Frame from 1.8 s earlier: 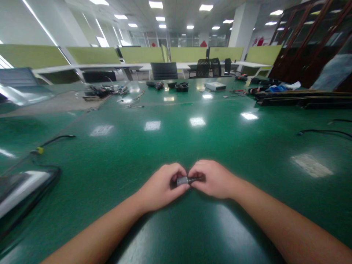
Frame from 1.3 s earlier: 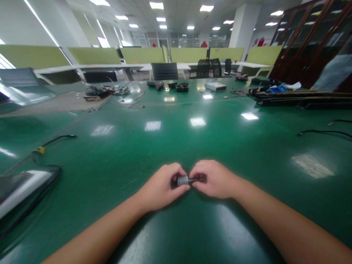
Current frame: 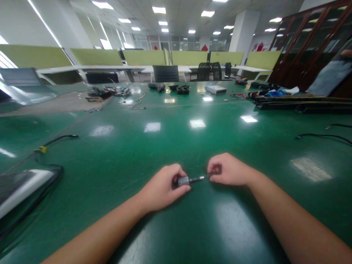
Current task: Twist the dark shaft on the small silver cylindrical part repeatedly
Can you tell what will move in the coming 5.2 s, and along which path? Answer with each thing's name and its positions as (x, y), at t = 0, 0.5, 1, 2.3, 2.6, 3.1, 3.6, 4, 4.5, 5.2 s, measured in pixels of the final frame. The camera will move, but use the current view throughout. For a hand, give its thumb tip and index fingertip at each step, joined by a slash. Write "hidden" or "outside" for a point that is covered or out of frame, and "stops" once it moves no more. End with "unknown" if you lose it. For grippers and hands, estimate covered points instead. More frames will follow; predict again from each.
small dark metal spring: (212, 175) (194, 181) (194, 181) (204, 178) (211, 174) (207, 177) (196, 180) (197, 181) (201, 181) (209, 176)
right hand: (213, 179)/(210, 177) (194, 185)/(192, 183) (193, 185)/(191, 183) (204, 184)/(202, 182) (211, 179)/(209, 177) (205, 183)/(203, 180) (194, 185)/(190, 183) (197, 186)/(192, 185) (201, 185)/(196, 184) (211, 179)/(207, 178)

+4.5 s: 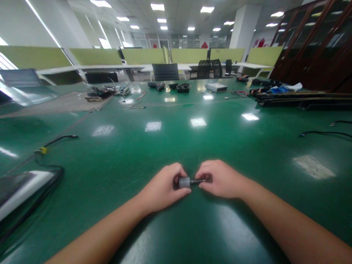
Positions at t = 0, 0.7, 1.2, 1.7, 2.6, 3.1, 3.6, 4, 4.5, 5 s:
small dark metal spring: (202, 180) (211, 175) (208, 178) (195, 179) (198, 179) (202, 178) (207, 176) (209, 174) (195, 180) (196, 179)
right hand: (202, 185)/(197, 184) (213, 179)/(208, 177) (207, 183)/(204, 180) (194, 183)/(190, 181) (196, 184)/(193, 183) (201, 183)/(199, 182) (208, 182)/(205, 180) (211, 179)/(207, 178) (192, 185)/(190, 184) (195, 184)/(192, 182)

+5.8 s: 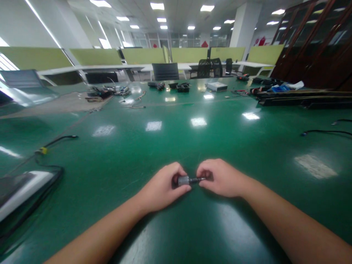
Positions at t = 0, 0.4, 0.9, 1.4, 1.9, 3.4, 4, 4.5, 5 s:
small dark metal spring: (202, 179) (207, 177) (210, 175) (193, 180) (194, 179) (204, 176) (195, 181) (198, 181) (206, 179)
right hand: (202, 184)/(199, 181) (208, 181)/(205, 179) (211, 181)/(208, 178) (191, 185)/(189, 183) (193, 185)/(192, 184) (203, 181)/(200, 180) (196, 186)/(192, 184) (198, 185)/(195, 184) (208, 183)/(203, 182)

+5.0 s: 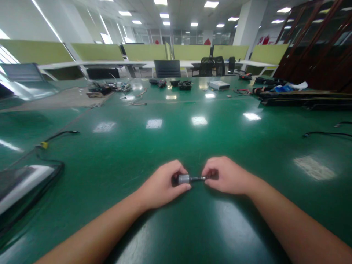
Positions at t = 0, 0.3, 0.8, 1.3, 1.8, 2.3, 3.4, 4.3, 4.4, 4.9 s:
small dark metal spring: (207, 177) (213, 175) (211, 176) (194, 177) (196, 177) (197, 178) (208, 175) (209, 175) (207, 176) (195, 179)
right hand: (208, 182)/(204, 181) (216, 179)/(212, 177) (213, 180)/(209, 179) (192, 184)/(189, 181) (195, 183)/(191, 181) (197, 183)/(193, 182) (207, 182)/(204, 179) (208, 182)/(205, 179) (205, 183)/(202, 180) (195, 184)/(191, 181)

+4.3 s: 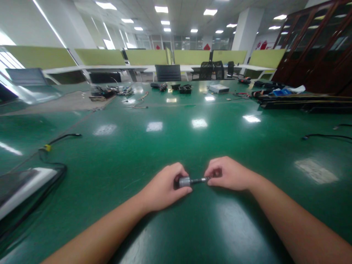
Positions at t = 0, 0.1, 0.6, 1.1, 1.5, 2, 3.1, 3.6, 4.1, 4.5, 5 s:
small dark metal spring: (210, 177) (208, 178) (197, 181) (196, 181) (198, 181) (200, 181) (212, 178) (210, 177) (196, 180) stops
right hand: (209, 184)/(206, 181) (206, 185)/(203, 182) (197, 186)/(193, 183) (195, 187)/(192, 185) (197, 186)/(193, 185) (199, 186)/(195, 185) (214, 181)/(209, 181) (211, 183)/(207, 182) (195, 185)/(192, 184) stops

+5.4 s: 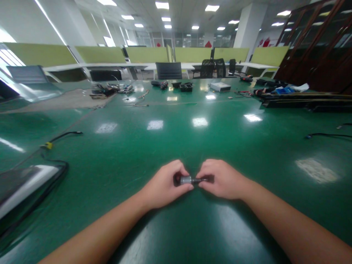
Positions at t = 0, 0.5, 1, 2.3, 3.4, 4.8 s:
small dark metal spring: (201, 180) (209, 177) (213, 176) (198, 180) (204, 179) (198, 180)
right hand: (201, 184)/(196, 184) (209, 182)/(205, 182) (215, 182)/(209, 181) (198, 185)/(192, 184) (203, 184)/(201, 183) (197, 186)/(191, 184)

